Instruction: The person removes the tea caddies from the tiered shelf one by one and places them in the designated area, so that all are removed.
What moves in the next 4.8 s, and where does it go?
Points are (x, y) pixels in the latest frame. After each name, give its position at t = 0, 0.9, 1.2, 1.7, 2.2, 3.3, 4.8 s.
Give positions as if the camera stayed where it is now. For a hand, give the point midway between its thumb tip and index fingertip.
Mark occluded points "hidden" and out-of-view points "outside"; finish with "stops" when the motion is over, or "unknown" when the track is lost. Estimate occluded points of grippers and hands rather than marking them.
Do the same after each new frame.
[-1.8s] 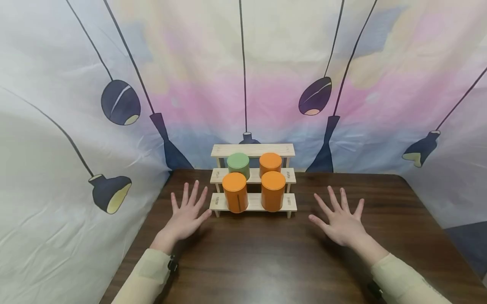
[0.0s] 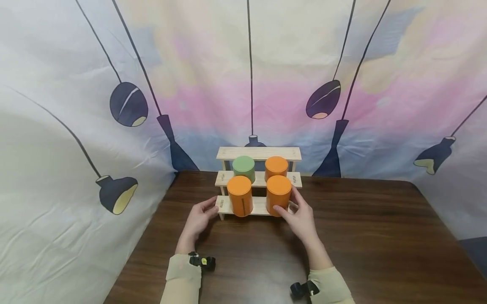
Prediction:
tall orange tea caddy: (279, 196) (278, 196) (278, 196) (278, 196) (280, 197) (283, 197) (327, 203)
right hand: (276, 195) (276, 198) (275, 199) (275, 201) (277, 200) (279, 201) (324, 206)

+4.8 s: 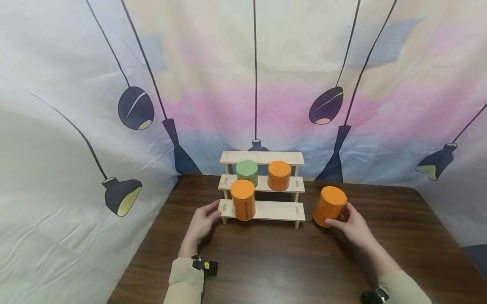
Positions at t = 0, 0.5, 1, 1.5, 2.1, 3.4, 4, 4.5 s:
tall orange tea caddy: (330, 207) (325, 202) (322, 199) (321, 199) stops
right hand: (326, 210) (322, 205) (318, 203) (317, 202) (315, 204) (319, 204) (327, 198) (334, 198)

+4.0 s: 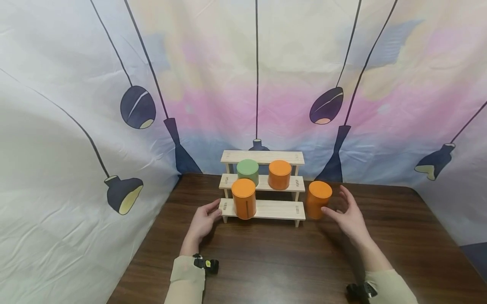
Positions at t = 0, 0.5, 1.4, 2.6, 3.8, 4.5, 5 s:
right hand: (327, 197) (333, 197) (331, 196) (251, 199) (241, 196) (240, 197) (247, 200)

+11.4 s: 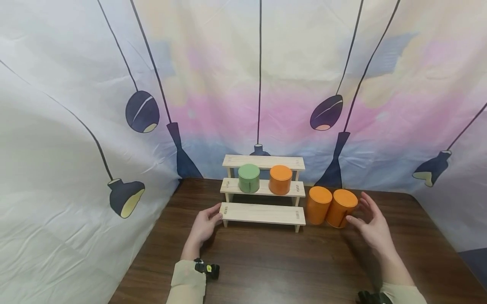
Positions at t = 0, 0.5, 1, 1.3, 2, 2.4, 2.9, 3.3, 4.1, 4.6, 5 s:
left hand: (215, 209) (215, 209) (215, 209) (215, 209) (215, 209) (215, 209) (213, 207) (211, 196) (219, 187) stops
right hand: (350, 205) (349, 200) (342, 193) (334, 189) (278, 183) (273, 179) stops

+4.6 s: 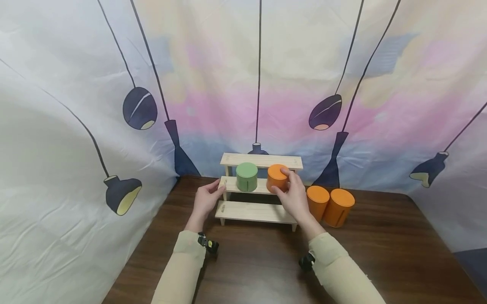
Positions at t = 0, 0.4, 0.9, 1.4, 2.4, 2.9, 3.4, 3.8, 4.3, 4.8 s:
short orange tea caddy: (277, 178) (277, 179) (279, 187) (298, 197) (374, 202) (372, 213) (364, 216) stops
right hand: (271, 178) (270, 179) (273, 187) (294, 199) (377, 200) (373, 210) (363, 214) stops

